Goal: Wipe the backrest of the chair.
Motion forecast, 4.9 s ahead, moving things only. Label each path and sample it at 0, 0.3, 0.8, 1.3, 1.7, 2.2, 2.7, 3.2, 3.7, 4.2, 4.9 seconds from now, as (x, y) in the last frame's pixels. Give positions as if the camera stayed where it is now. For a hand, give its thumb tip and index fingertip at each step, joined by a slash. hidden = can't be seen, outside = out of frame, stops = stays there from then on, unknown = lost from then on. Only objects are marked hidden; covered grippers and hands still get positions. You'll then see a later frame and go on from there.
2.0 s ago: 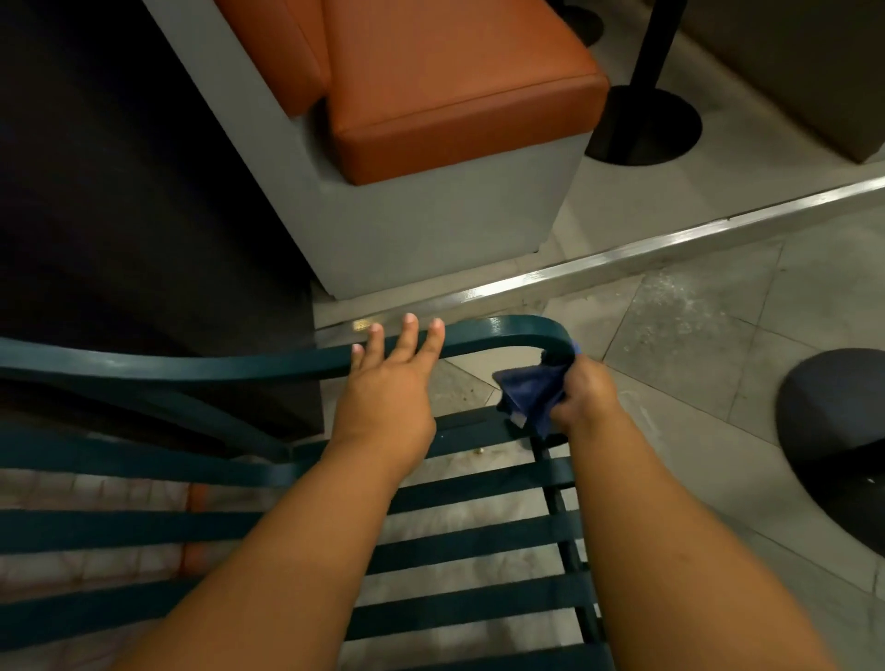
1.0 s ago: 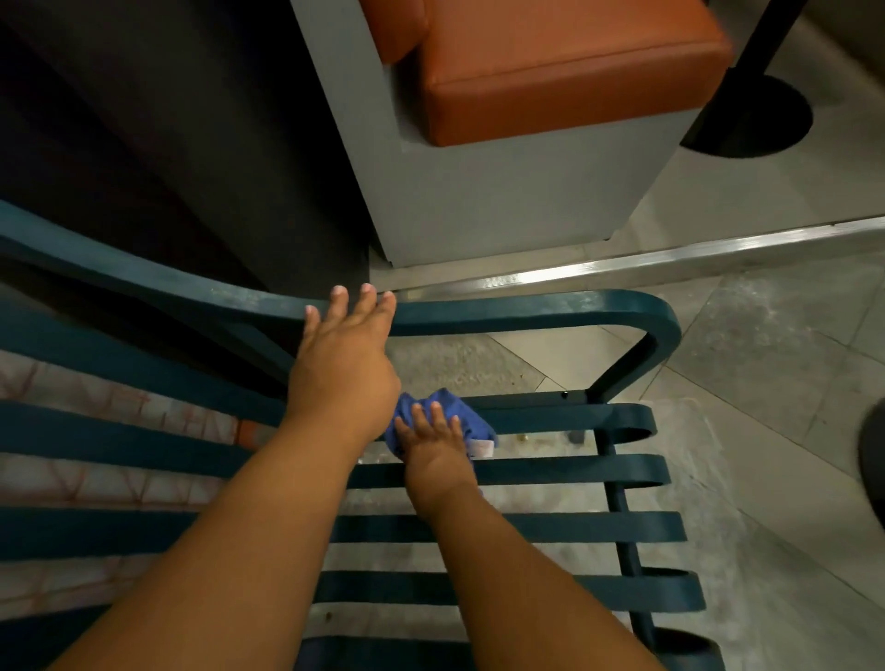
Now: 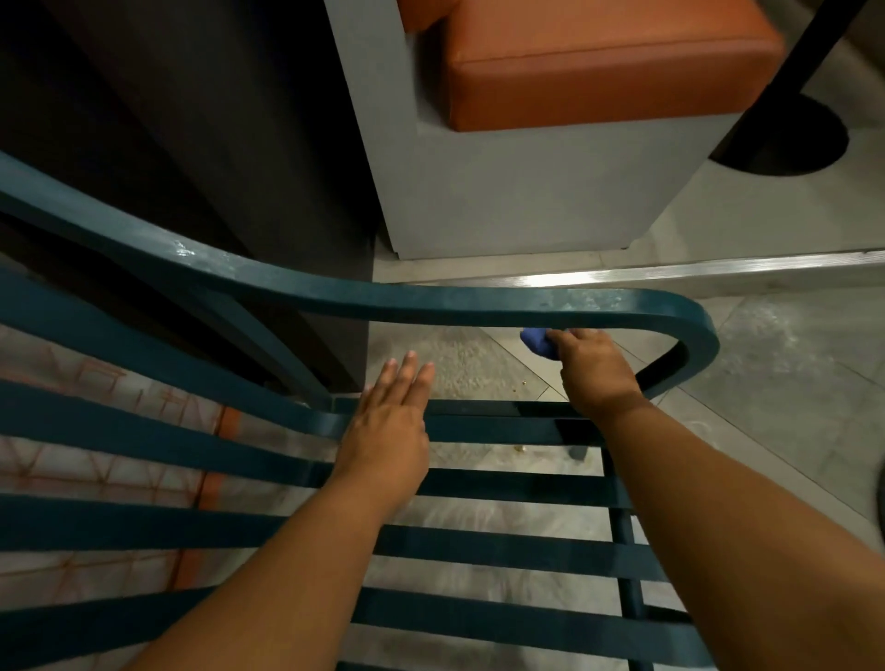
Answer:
blue cleaning rag: (542, 342) (553, 394) (431, 391) (455, 400) (543, 378) (521, 453) (439, 220) (715, 411) (447, 294) (116, 274) outside
left hand: (417, 410)/(428, 346) (417, 445)/(401, 400) (387, 476)/(400, 400) (378, 482)/(392, 405) (365, 482)/(392, 406) (376, 500)/(366, 417) (348, 348)/(343, 254) (332, 348)/(332, 246) (232, 352)/(219, 242) outside unknown
right hand: (575, 368)/(553, 333) (557, 404)/(562, 388) (436, 407)/(443, 398) (466, 412)/(480, 403) (551, 387)/(555, 380) (545, 417)/(523, 402) (456, 278)/(442, 203) (749, 387)/(735, 330) (408, 329)/(406, 276) (65, 232)/(63, 166) unknown

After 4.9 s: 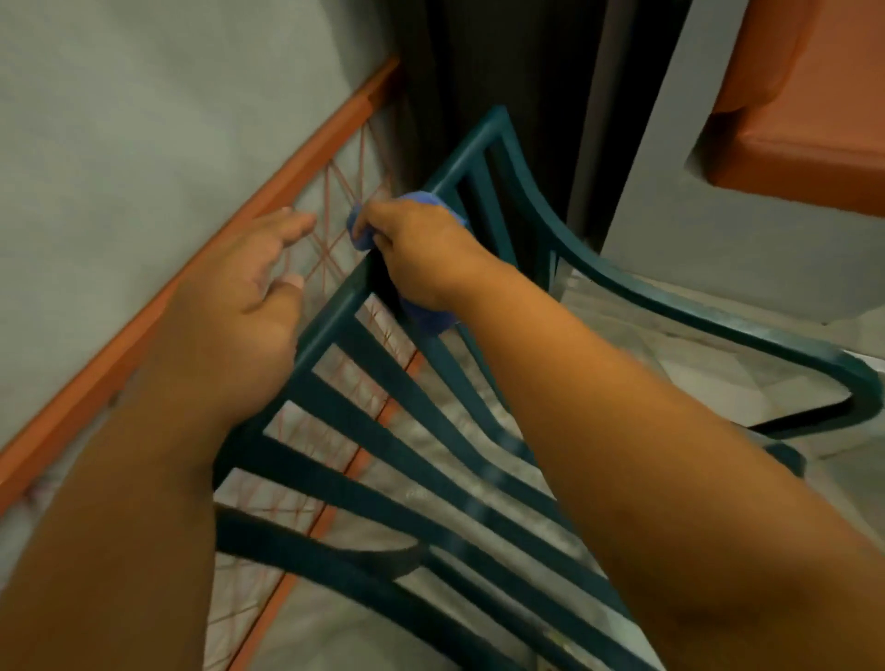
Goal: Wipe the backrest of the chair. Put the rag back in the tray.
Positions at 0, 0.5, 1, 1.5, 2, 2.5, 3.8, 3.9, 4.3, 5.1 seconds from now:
blue cleaning rag: (412, 256) (299, 390) (258, 455) (298, 579) (408, 597) outside outside outside outside hidden
left hand: (293, 269)/(312, 202) (231, 386)/(261, 331) (203, 426)/(220, 363) (236, 492)/(241, 412) (383, 587)/(395, 522) (419, 617)/(421, 588) outside/(484, 650) outside/(507, 668) outside unknown
right hand: (390, 246)/(363, 246) (225, 464)/(226, 449) (180, 528)/(135, 516) (306, 585)/(308, 524) (414, 656)/(416, 575) outside/(519, 646) outside outside outside unknown

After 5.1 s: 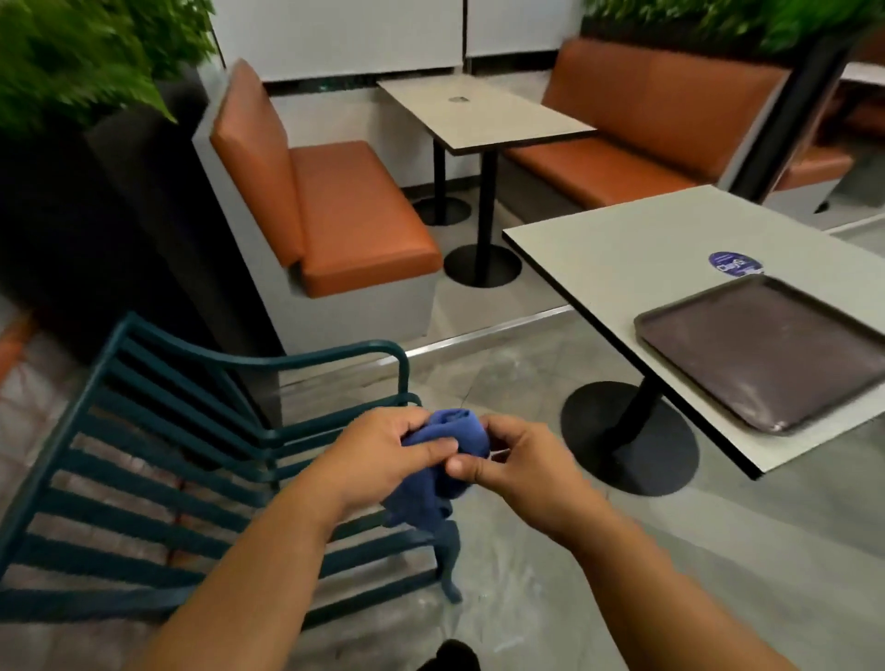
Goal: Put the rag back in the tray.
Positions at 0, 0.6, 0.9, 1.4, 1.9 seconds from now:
blue cleaning rag: (440, 463) (710, 362) (793, 315) (801, 304) (776, 371)
left hand: (455, 440)/(447, 449) (685, 372)/(700, 326) (780, 304)/(775, 301) (778, 318)/(791, 302) (759, 368)/(754, 344)
right hand: (445, 461)/(442, 434) (728, 334)/(720, 322) (808, 282)/(797, 277) (830, 308)/(825, 298) (785, 350)/(772, 337)

